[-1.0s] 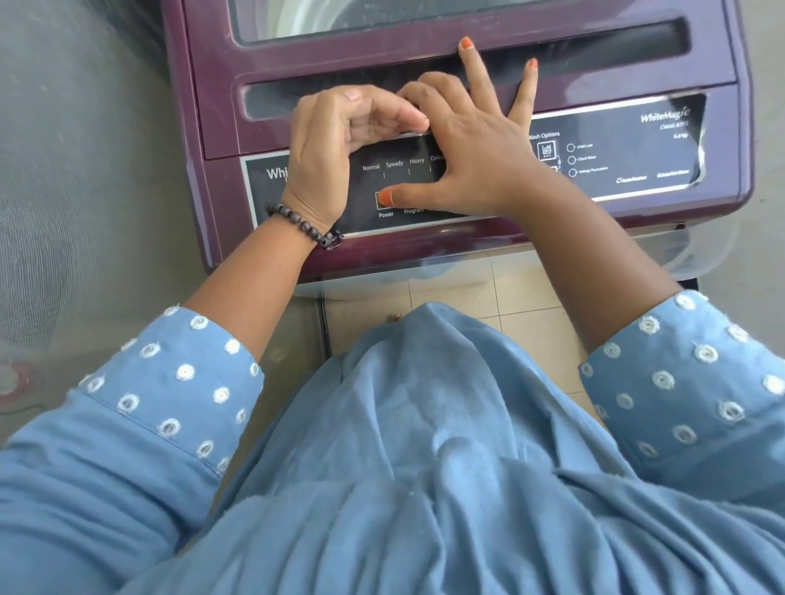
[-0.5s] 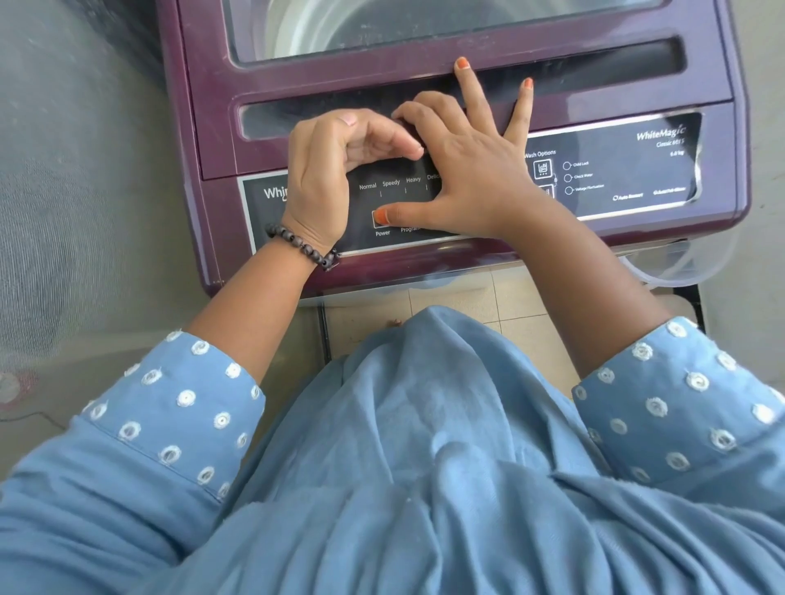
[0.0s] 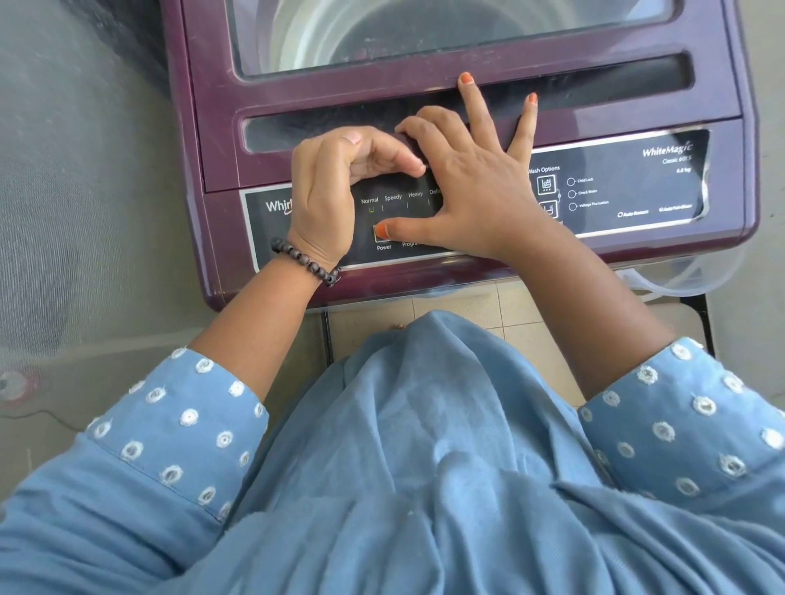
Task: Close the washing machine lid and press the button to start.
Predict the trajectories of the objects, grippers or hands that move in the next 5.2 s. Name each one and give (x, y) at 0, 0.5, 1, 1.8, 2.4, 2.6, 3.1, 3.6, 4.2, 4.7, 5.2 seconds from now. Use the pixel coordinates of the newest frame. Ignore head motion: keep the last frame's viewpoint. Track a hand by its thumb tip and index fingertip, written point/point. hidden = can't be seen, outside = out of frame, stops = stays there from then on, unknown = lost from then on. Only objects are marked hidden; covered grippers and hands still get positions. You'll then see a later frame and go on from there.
left hand: (356, 137)/(421, 153) (357, 139)/(421, 145) (357, 140)/(420, 142) (354, 138)/(419, 145) (356, 139)/(417, 145) (350, 145)/(416, 149) (361, 142)/(421, 148) (376, 123)/(434, 144) (498, 127)/(546, 144) (537, 113)/(586, 138) (527, 118)/(589, 136)
right hand: (376, 219)/(406, 127) (410, 238)/(407, 119) (406, 219)/(402, 118) (404, 221)/(399, 120) (401, 215)/(399, 119) (399, 217)/(397, 118) (401, 216)/(400, 116) (412, 205)/(401, 115) (491, 185)/(483, 101) (550, 177)/(540, 101) (539, 178)/(538, 102)

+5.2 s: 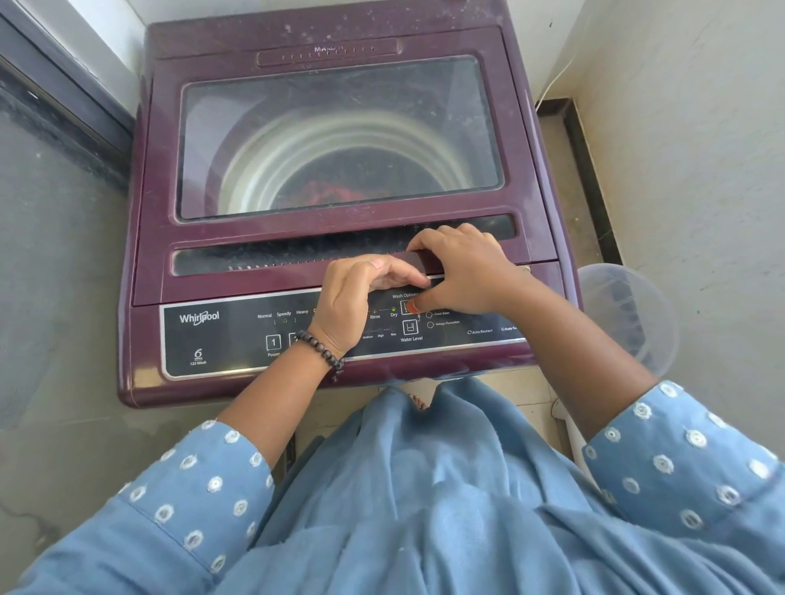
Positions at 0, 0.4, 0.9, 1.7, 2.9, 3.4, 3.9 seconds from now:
left hand: (375, 263)/(423, 277) (376, 262)/(423, 274) (356, 266)/(403, 278) (258, 276)/(312, 285) stops
right hand: (403, 302)/(407, 242) (402, 299)/(406, 242) (389, 301)/(398, 243) (308, 337)/(313, 257) (306, 341)/(309, 261) (315, 344)/(310, 263) (312, 342)/(310, 264)

